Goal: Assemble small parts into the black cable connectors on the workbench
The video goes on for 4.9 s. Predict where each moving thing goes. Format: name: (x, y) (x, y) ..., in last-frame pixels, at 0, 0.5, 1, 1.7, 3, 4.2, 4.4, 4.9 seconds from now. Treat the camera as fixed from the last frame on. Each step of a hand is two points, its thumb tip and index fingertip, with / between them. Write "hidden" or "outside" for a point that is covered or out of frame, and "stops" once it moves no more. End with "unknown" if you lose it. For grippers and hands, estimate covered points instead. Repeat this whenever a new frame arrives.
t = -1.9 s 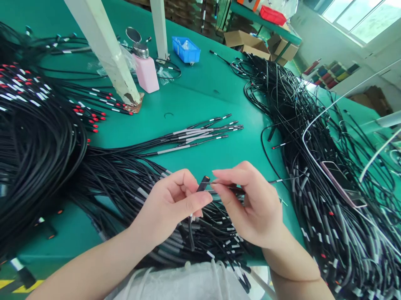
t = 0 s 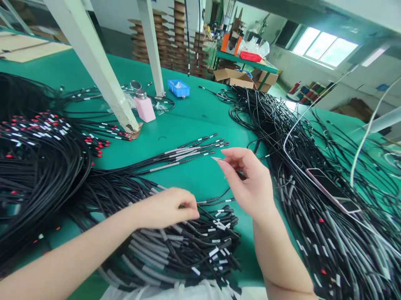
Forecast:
small black-handled blade tool: (234, 169) (251, 175) (255, 168) (218, 189) (209, 172) (209, 185) stops
branched black cable with orange-tipped connector: (191, 150) (201, 157) (217, 169) (189, 183) (169, 177) stops
right hand: (221, 163)/(220, 156) (236, 167)/(235, 161) (236, 164)/(240, 154) (212, 160)/(210, 160) (206, 175)/(198, 163) (197, 183)/(196, 188) stops

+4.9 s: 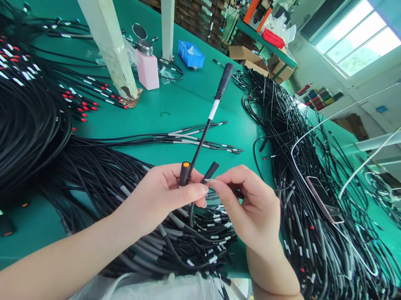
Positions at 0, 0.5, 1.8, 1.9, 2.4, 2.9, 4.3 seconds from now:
small black-handled blade tool: (232, 190) (232, 184) (235, 193) (232, 191) (237, 183) (235, 186) (240, 181)
right hand: (214, 182)/(215, 189) (216, 182)/(216, 187) (219, 182)/(218, 191) (220, 182)/(218, 190) (223, 178)/(222, 185) (219, 180)/(217, 186) (222, 174)/(226, 183)

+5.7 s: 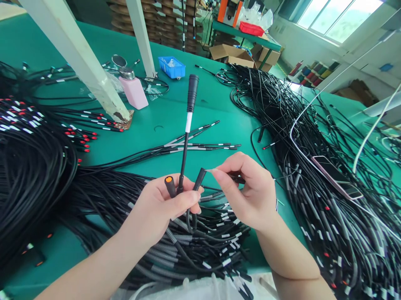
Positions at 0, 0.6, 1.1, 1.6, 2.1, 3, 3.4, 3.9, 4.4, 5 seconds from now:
small black-handled blade tool: (231, 176) (230, 176) (228, 177) (234, 176) (237, 169) (231, 177) stops
right hand: (214, 172)/(218, 179) (215, 171)/(219, 180) (216, 173)/(219, 182) (217, 168)/(218, 178) (223, 161)/(224, 170) (215, 172)/(219, 181) (210, 173)/(218, 183) (214, 172)/(218, 181) stops

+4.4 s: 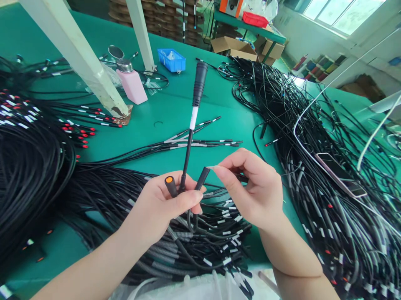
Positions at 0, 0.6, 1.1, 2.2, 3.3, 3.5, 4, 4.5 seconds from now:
left hand: (204, 197)/(195, 197) (204, 196)/(193, 197) (205, 197)/(194, 197) (205, 191)/(194, 196) (205, 187)/(193, 194) (205, 187)/(193, 196) (206, 186)/(189, 195) (206, 189)/(194, 196)

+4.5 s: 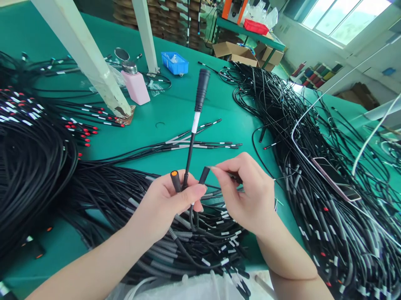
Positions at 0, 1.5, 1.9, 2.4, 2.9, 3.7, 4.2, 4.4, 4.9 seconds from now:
small black-handled blade tool: (231, 175) (224, 185) (223, 186) (224, 180) (231, 175) (230, 179) (225, 182) stops
right hand: (219, 166)/(219, 175) (209, 179)/(212, 188) (209, 177)/(210, 187) (211, 175)/(213, 186) (219, 171)/(219, 179) (214, 177)/(214, 186) stops

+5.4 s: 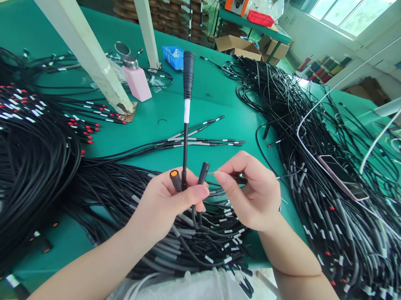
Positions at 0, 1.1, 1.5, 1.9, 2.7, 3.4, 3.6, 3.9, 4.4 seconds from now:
small black-handled blade tool: (233, 178) (237, 178) (235, 174) (236, 175) (238, 174) (234, 178) (239, 179) (234, 173) (241, 159)
left hand: (211, 191)/(196, 192) (214, 198)/(198, 200) (211, 197)/(196, 200) (211, 196)/(197, 199) (210, 195)/(195, 201) (212, 195)/(195, 201) (212, 196)/(195, 201) (213, 196)/(195, 201) (211, 187)/(202, 198)
right hand: (217, 173)/(220, 183) (222, 169)/(223, 178) (220, 171)/(214, 174) (221, 171)/(212, 174) (222, 170)/(213, 173) (219, 169)/(219, 179) (222, 167)/(223, 175) (222, 165)/(223, 175) (228, 151)/(231, 157)

